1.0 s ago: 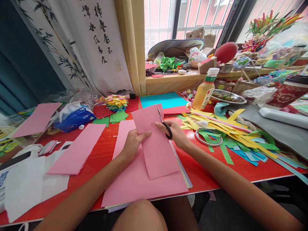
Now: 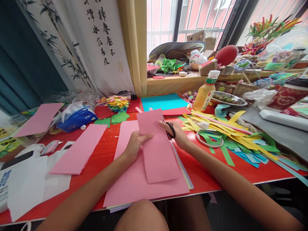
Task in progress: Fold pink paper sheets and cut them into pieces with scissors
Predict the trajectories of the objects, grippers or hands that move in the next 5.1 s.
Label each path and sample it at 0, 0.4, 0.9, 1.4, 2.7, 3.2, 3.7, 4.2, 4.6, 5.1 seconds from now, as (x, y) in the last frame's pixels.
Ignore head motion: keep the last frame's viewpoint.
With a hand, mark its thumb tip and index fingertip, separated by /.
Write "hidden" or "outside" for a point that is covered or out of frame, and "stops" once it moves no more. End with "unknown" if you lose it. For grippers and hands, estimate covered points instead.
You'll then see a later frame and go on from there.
folded pink paper sheet: (158, 146) (148, 146) (128, 134) (129, 140) (139, 134) (144, 137) (140, 137) (141, 138) (141, 138) (139, 142)
black-handled scissors: (168, 128) (165, 127) (158, 132) (154, 151) stops
thin pink paper strips: (140, 110) (140, 110) (140, 110) (153, 119) (195, 113) (214, 125) stops
left hand: (154, 135)/(156, 130) (147, 132)/(150, 131) (126, 121)/(126, 121) (131, 129)/(134, 125) (138, 125)/(139, 122) (137, 123)/(137, 122) (133, 121)/(133, 119) (132, 120)/(132, 120) (131, 119)/(131, 122) (138, 124)/(138, 130)
right hand: (160, 123)/(168, 133) (160, 122)/(162, 136) (158, 137)/(156, 128) (156, 125)/(159, 126) (186, 111)/(189, 113) (147, 129)/(152, 133) (152, 124)/(150, 128) (151, 125)/(148, 128) (150, 122)/(144, 124) (150, 120)/(143, 119)

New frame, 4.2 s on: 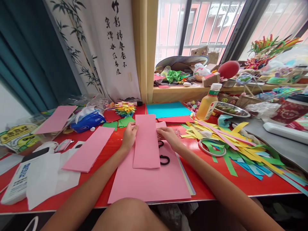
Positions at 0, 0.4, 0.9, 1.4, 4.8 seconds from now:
folded pink paper sheet: (146, 142) (146, 142) (145, 146) (151, 162) (166, 151)
left hand: (139, 125)/(138, 125) (138, 124)/(138, 126) (145, 128)/(144, 135) (148, 134)/(149, 136) (92, 135)/(88, 137)
right hand: (157, 130)/(153, 133) (156, 128)/(150, 129) (156, 125)/(150, 124) unknown

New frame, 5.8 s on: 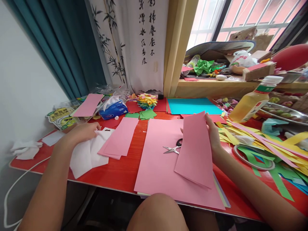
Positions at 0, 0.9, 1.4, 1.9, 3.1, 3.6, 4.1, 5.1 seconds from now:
folded pink paper sheet: (195, 151) (195, 151) (195, 152) (197, 146) (192, 154) (192, 154) (192, 154) (189, 147)
stack of narrow pink paper pieces: (120, 138) (120, 138) (119, 137) hidden (168, 125) (167, 125) (155, 115) (131, 130)
white tissue sheets: (90, 153) (88, 140) stops
left hand: (99, 132)/(101, 129) (99, 134)/(108, 128) (125, 132)/(116, 128) unknown
right hand: (205, 116)/(195, 120) (207, 115)/(195, 121) (206, 115)/(196, 120) (210, 113)/(202, 118) (187, 121)/(187, 119) (186, 125)/(186, 121) (184, 124)/(183, 122) (195, 127)/(196, 122)

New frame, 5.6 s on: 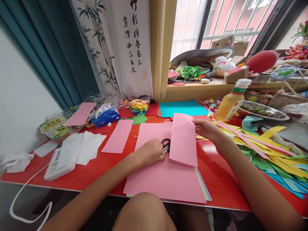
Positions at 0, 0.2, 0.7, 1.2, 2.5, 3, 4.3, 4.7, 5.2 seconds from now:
folded pink paper sheet: (183, 140) (185, 142) (169, 154) (168, 156) (170, 165) (171, 161) (156, 135) (165, 144) (175, 170)
black-handled scissors: (165, 146) (161, 141) (125, 139) (130, 146) stops
left hand: (164, 152)/(160, 154) (158, 147)/(156, 151) (122, 140)/(121, 148) (128, 148)/(126, 156) (152, 136)/(160, 132) (154, 130)/(151, 132) (156, 130)/(160, 127) (153, 129)/(157, 128) (165, 136)/(168, 134)
right hand: (191, 122)/(192, 123) (189, 123)/(192, 123) (174, 131)/(177, 134) (172, 134)/(174, 135) (171, 136)/(168, 138) (176, 130)/(178, 133) (181, 120)/(176, 118) (183, 120)/(182, 124) (176, 137)/(175, 142)

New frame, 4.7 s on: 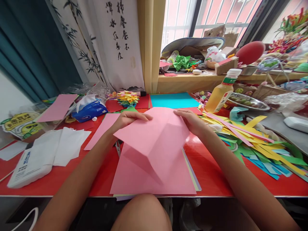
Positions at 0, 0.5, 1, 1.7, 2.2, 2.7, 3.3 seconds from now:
folded pink paper sheet: (155, 138) (166, 164) (174, 160) (174, 165) (172, 165) (172, 168) (169, 169)
left hand: (141, 122)/(146, 121) (155, 129)/(159, 127) (153, 130)/(155, 129) (153, 132)/(156, 132) (159, 132)/(155, 133) (158, 130)/(160, 133) (157, 132)/(157, 136)
right hand: (174, 112)/(173, 116) (166, 130)/(165, 135) (168, 126)/(166, 129) (165, 129)/(162, 132) (164, 129)/(160, 133) (163, 130)/(161, 127) (163, 133)/(160, 129)

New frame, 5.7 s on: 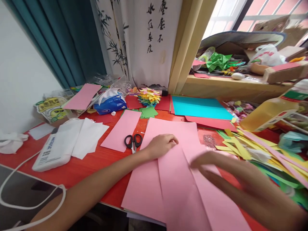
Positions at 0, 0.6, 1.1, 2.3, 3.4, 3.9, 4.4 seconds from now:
folded pink paper sheet: (195, 186) (188, 183) (192, 182) (184, 179) (188, 180) (181, 169) (183, 167)
left hand: (173, 143)/(177, 145) (167, 140)/(166, 140) (166, 142)/(164, 143) (163, 140)/(162, 133) (160, 149)/(165, 132) (160, 136)/(158, 124) (161, 145)/(159, 126)
right hand: (203, 168)/(195, 161) (186, 150)/(178, 140) (187, 150)/(179, 139) (182, 155)/(179, 139) (185, 152)/(179, 139) (182, 154)/(181, 138) (185, 150)/(179, 139)

